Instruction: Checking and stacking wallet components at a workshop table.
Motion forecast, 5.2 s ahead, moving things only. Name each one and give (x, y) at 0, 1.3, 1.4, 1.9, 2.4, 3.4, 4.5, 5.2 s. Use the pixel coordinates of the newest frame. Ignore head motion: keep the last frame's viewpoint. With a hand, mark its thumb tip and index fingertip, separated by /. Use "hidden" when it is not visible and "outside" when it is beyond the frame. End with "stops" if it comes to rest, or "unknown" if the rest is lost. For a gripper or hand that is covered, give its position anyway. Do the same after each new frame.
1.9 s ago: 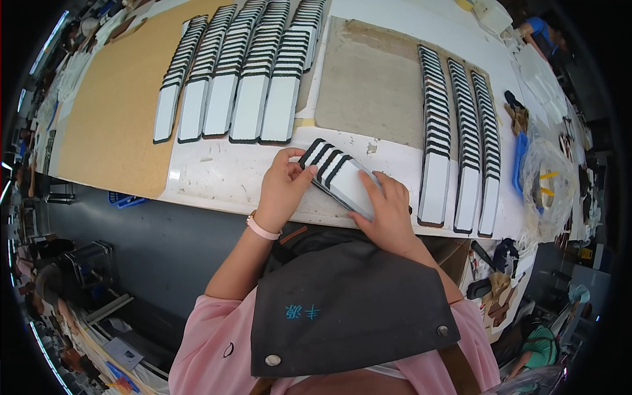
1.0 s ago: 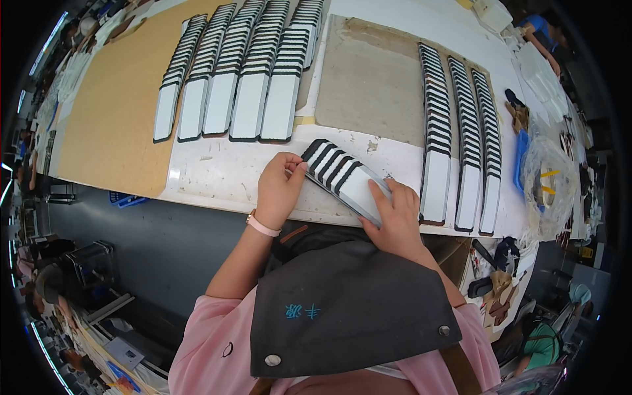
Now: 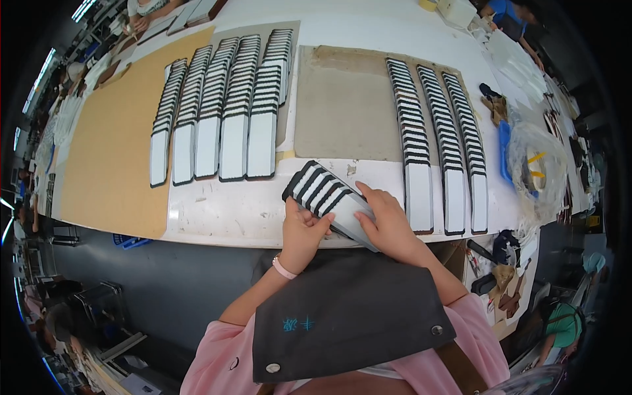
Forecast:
stack of white black-edged wallet panels: (334, 203) (363, 95) (364, 97) (363, 92) (369, 87) stops
left hand: (332, 214)/(311, 198) (343, 101)/(338, 87) (350, 100)/(345, 86) (349, 101)/(346, 89) (310, 122)/(314, 114) (282, 206)/(286, 197) (290, 199)/(284, 204) (287, 203)/(285, 203)
right hand: (359, 216)/(358, 191) (370, 90)/(373, 84) (372, 92)/(374, 87) (371, 88)/(372, 84) (353, 117)/(358, 100) (333, 230)/(332, 188) stops

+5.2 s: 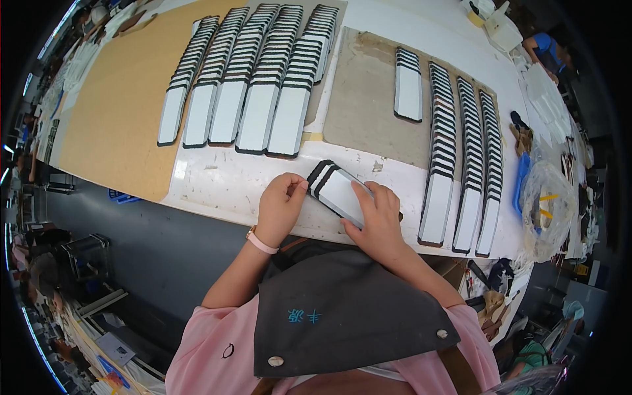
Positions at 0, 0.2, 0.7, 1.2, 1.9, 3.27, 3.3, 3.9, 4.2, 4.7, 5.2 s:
left hand: (305, 185)/(302, 185) (310, 187)/(304, 189) (311, 185)/(303, 189) (309, 176)/(308, 180) (306, 186)/(305, 180) (305, 179)/(305, 180) (302, 176)/(304, 177) (307, 183)/(305, 178) (311, 180)/(303, 183) (322, 188)/(307, 163) (325, 185)/(316, 165)
right hand: (348, 223)/(356, 185) (347, 224)/(355, 187) (347, 223)/(355, 186) (355, 223)/(368, 187) (355, 229)/(363, 197) (358, 231)/(368, 198) (359, 232)/(368, 199) (360, 230)/(369, 198) (357, 231)/(367, 194) (357, 234)/(369, 190) (365, 236)/(375, 191)

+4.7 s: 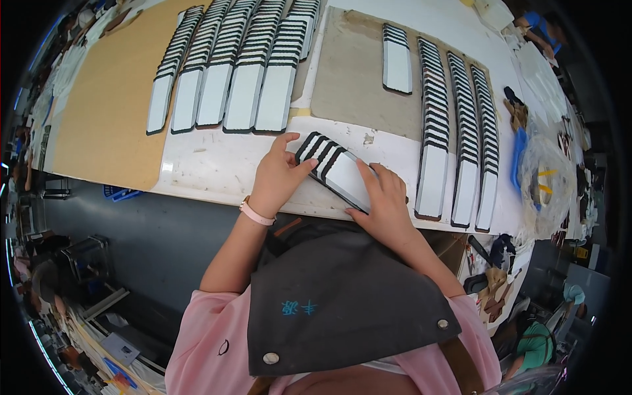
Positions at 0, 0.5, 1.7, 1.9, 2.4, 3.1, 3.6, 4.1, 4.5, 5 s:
left hand: (313, 163)/(296, 139) (315, 160)/(306, 141) (321, 162)/(311, 144) (319, 158)/(309, 141) (328, 171)/(318, 152) (288, 167)/(294, 158) (292, 164)/(297, 154) (295, 166)/(297, 154) (300, 162)/(296, 158) (313, 160)/(299, 143)
right hand: (352, 210)/(361, 163) (360, 212)/(368, 164) (362, 213)/(373, 166) (367, 211)/(381, 159) (358, 214)/(368, 165) (351, 207)/(359, 165) (352, 207)/(360, 166) (353, 210)/(360, 169) (351, 209)/(359, 169) (354, 196)/(361, 169)

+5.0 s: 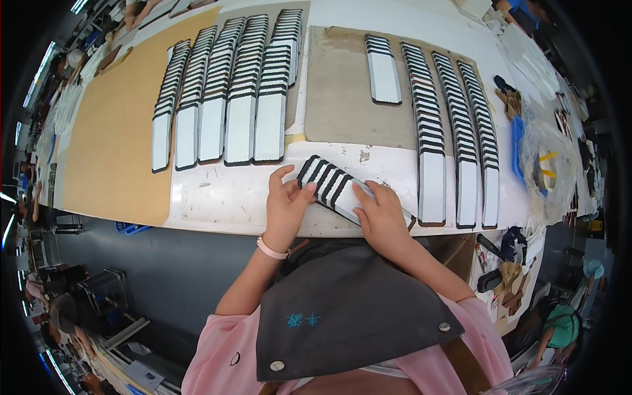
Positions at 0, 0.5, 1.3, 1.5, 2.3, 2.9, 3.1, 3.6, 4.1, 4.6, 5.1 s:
stack of white black-edged wallet panels: (346, 195) (358, 180) (381, 106) (380, 103) (386, 104) stops
stack of white black-edged wallet panels: hidden (344, 198) (344, 198) (344, 198) (344, 198) (299, 204) (300, 201) (302, 202) (297, 206) (303, 207) (307, 200)
left hand: (312, 184)/(296, 168) (343, 188)/(297, 144) (361, 96)/(358, 88) (360, 94)/(357, 86) (323, 122)/(322, 110) (274, 197)/(269, 182) (274, 197)/(271, 180) (277, 196)/(274, 182) (272, 202)/(270, 189) (277, 204)/(271, 188) (286, 204)/(273, 187)
right hand: (356, 213)/(359, 186) (372, 195)/(373, 161) (391, 98)/(394, 84) (387, 96)/(391, 84) (352, 178)/(356, 138) (325, 217)/(311, 180) (321, 211)/(312, 176) (323, 207)/(315, 174) (319, 214)/(309, 180) (325, 215)/(316, 180) (329, 205)/(321, 179)

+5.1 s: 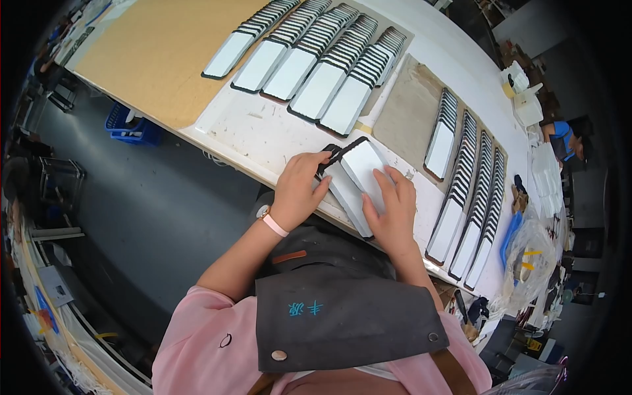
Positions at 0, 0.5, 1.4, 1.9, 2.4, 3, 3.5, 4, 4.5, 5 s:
stack of white black-edged wallet panels: (362, 182) (364, 190) (353, 196) (351, 196) (353, 196) (353, 188) stops
left hand: (327, 179)/(328, 155) (316, 184)/(320, 165) (319, 172)/(318, 160) (316, 169)/(315, 160) (322, 173)/(319, 162) (326, 180)/(319, 167) (309, 173)/(311, 165) (319, 173)/(313, 171) (318, 172)/(312, 176) (325, 176)/(321, 185)
right hand: (368, 199)/(378, 171) (389, 201)/(387, 174) (381, 205)/(366, 185) (379, 206)/(364, 184) (380, 206)/(366, 185) (350, 219)/(365, 178) (354, 219)/(364, 181) (354, 220)/(363, 183) (352, 219)/(362, 183) (353, 220)/(369, 178)

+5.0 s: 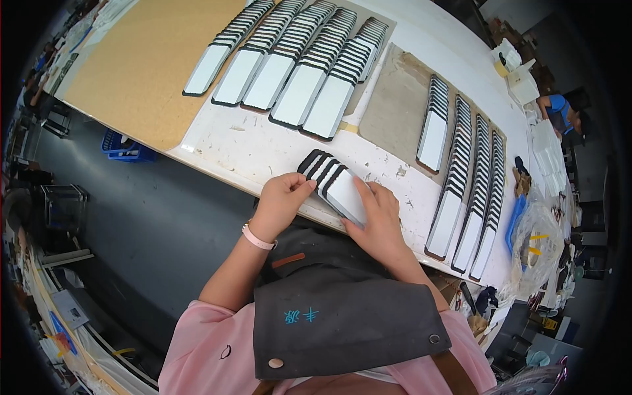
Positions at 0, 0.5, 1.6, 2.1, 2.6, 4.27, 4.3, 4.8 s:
left hand: (313, 182)/(310, 191) (295, 179)/(296, 173) (305, 172)/(304, 175) (291, 175)/(295, 170) (294, 178)/(295, 172) (301, 172)/(297, 170) (302, 171)/(298, 169) (332, 200)/(290, 149)
right hand: (347, 223)/(358, 179) (351, 226)/(359, 187) (348, 224)/(360, 183) (356, 229)/(364, 190) (355, 229)/(364, 190) (353, 230)/(361, 193) (353, 230)/(361, 192) (352, 223)/(364, 187)

